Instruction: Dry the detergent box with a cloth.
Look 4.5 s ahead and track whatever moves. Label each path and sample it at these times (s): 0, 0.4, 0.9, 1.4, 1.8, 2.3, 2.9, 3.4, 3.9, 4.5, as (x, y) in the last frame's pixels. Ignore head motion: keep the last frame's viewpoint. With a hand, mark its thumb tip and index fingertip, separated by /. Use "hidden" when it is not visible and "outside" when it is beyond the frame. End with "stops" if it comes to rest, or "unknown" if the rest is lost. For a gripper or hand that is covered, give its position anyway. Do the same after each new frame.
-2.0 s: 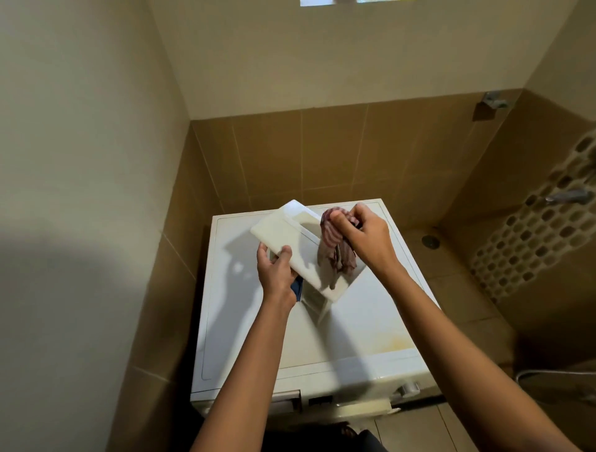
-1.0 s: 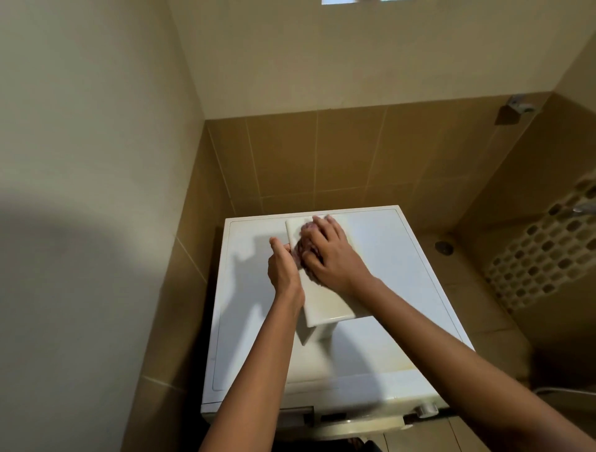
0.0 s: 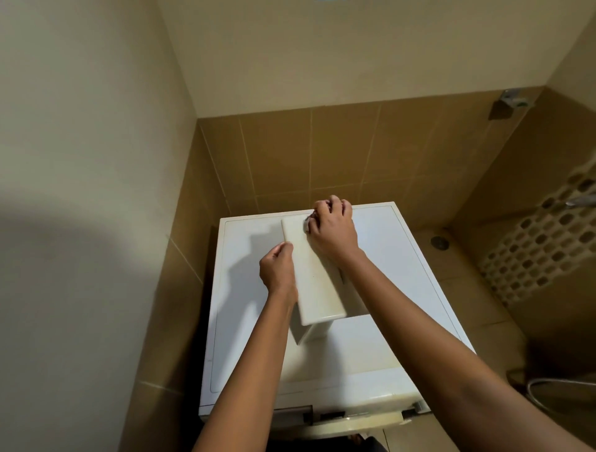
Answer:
white detergent drawer: (319, 274) (321, 273) (328, 275) (316, 274) (317, 274) (313, 266) (320, 277) (324, 283) (325, 285) (313, 271)
red checked cloth: (315, 220) (317, 224) (352, 246) (358, 291) (330, 221) (301, 288) (349, 277) (341, 234) (358, 258) (357, 236)
left hand: (289, 247)/(297, 250) (287, 245)/(293, 248) (293, 242)/(302, 252) (277, 245)/(285, 253) (284, 248)/(290, 251) (289, 250)/(297, 250) (294, 240)/(279, 250) (338, 260)/(283, 261) (333, 265)/(284, 259) (316, 248)/(279, 246)
right hand: (315, 215)/(318, 207) (315, 223)/(313, 212) (347, 238)/(354, 230) (355, 269)/(358, 281) (325, 222)/(334, 200) (289, 301)/(294, 283) (339, 274)/(343, 261) (337, 225)/(340, 223) (352, 245)/(355, 247) (357, 215)/(346, 216)

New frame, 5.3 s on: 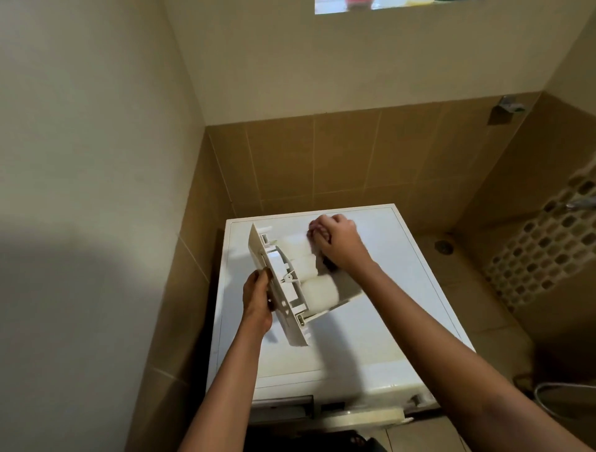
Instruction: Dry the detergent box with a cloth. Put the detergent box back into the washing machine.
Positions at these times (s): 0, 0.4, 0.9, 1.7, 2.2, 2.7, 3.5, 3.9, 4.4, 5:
white detergent drawer: (300, 280) (296, 267) (286, 268) (291, 286) (305, 353) outside outside outside outside outside
red checked cloth: (321, 240) (310, 236) (321, 265) (356, 304) stops
left hand: (268, 269)/(276, 273) (268, 259)/(268, 260) (264, 259)/(258, 258) (269, 281)/(257, 272) (325, 362)/(272, 330) outside outside outside outside outside
right hand: (317, 232)/(315, 227) (306, 232)/(304, 222) (321, 269)/(316, 257) (368, 293)/(369, 282) (390, 314)/(366, 322) outside/(377, 441) outside outside outside outside

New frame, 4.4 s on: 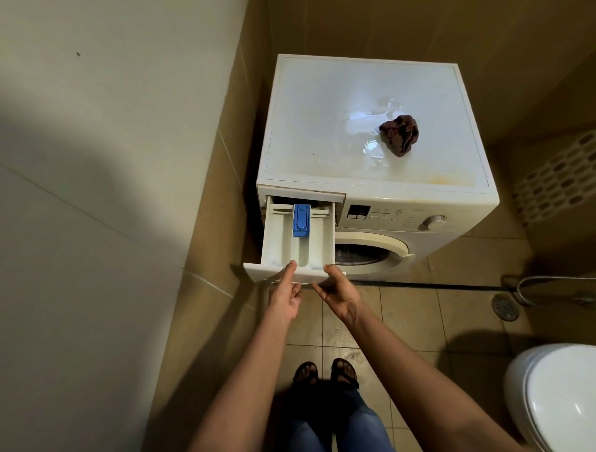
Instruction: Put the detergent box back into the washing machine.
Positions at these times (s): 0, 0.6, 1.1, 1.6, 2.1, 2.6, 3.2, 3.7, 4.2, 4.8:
left hand: (299, 266)/(290, 275) (298, 267)/(290, 274) (299, 267)/(292, 272) (300, 264)/(292, 272) (296, 256)/(289, 268) (295, 249)/(288, 265) (299, 242)/(292, 256) (299, 244)/(290, 254) (298, 242)/(287, 253) (293, 250)/(285, 258)
right hand: (321, 269)/(318, 270) (319, 270)/(316, 270) (318, 270)/(316, 270) (322, 269)/(323, 270) (321, 263)/(322, 267) (321, 257)/(321, 263) (318, 248)/(321, 253) (318, 247)/(325, 255) (319, 248)/(327, 256) (315, 258)/(317, 264)

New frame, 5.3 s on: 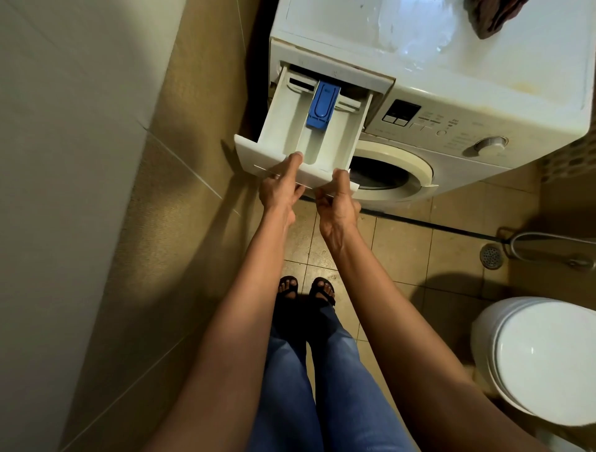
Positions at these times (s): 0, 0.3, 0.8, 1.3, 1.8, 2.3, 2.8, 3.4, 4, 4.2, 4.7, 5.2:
white detergent drawer: (307, 131) (310, 130) (313, 128) (311, 130) (314, 124) (315, 116) (325, 98) (330, 81) (330, 82) (329, 82) (326, 93) (324, 101)
left hand: (300, 157)/(288, 167) (305, 159)/(293, 165) (311, 158)/(296, 167) (309, 163)/(295, 169) (311, 146)/(294, 157) (315, 127)/(299, 143) (330, 77)/(306, 105) (335, 59)/(320, 88) (339, 45)/(327, 63) (335, 37)/(324, 62) (334, 51)/(324, 83) (307, 81)/(318, 109)
right hand: (330, 172)/(336, 185) (332, 172)/(333, 181) (339, 171)/(338, 178) (338, 176)/(336, 183) (341, 158)/(342, 173) (341, 142)/(344, 161) (366, 81)/(361, 119) (369, 63)/(361, 105) (358, 57)/(332, 89) (352, 56)/(336, 73) (350, 70)/(331, 105) (350, 95)/(325, 123)

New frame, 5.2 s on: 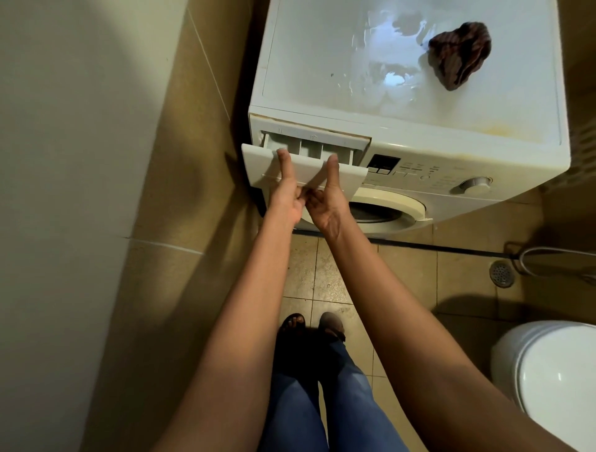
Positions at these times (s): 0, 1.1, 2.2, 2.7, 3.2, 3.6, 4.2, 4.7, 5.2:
white detergent drawer: (305, 163) (300, 187) (304, 169) (307, 150) (307, 148) (306, 148) (306, 148) (318, 149) (318, 149)
left hand: (286, 149)/(301, 169) (290, 208)/(291, 216) (305, 167)/(294, 173) (312, 128)/(310, 141) (309, 127)/(311, 138) (310, 127)/(308, 140) (310, 132)/(303, 155) (385, 139)/(382, 146) (443, 89)/(441, 101)
right hand: (329, 157)/(310, 180) (381, 208)/(385, 205) (379, 149)/(376, 113) (379, 151)/(376, 113) (379, 149)/(376, 113) (377, 152)/(377, 111) (382, 156)/(380, 107) (393, 148)/(392, 103) (500, 40)/(523, 26)

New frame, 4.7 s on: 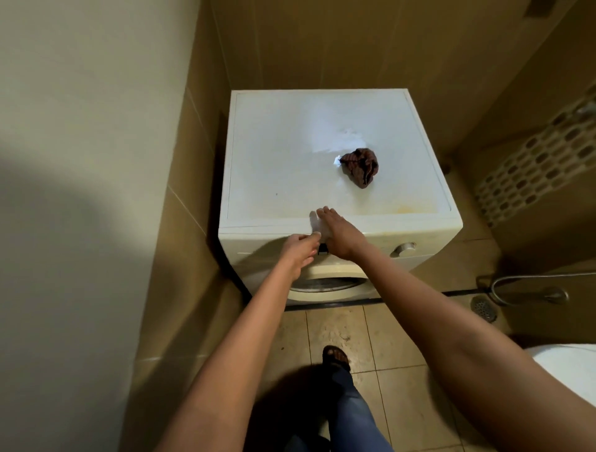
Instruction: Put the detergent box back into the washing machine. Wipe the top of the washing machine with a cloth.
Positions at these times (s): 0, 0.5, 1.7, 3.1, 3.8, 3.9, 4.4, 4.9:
red checked cloth: (359, 167) (362, 165) (373, 141) (543, 239) outside outside hidden hidden
left hand: (319, 236)/(319, 241) (348, 198)/(349, 206) (389, 129)/(386, 135) (562, 211)/(550, 215) outside outside unknown
right hand: (330, 238)/(321, 208) (377, 162)/(390, 150) (389, 78)/(383, 97) (588, 217)/(552, 215) outside unknown

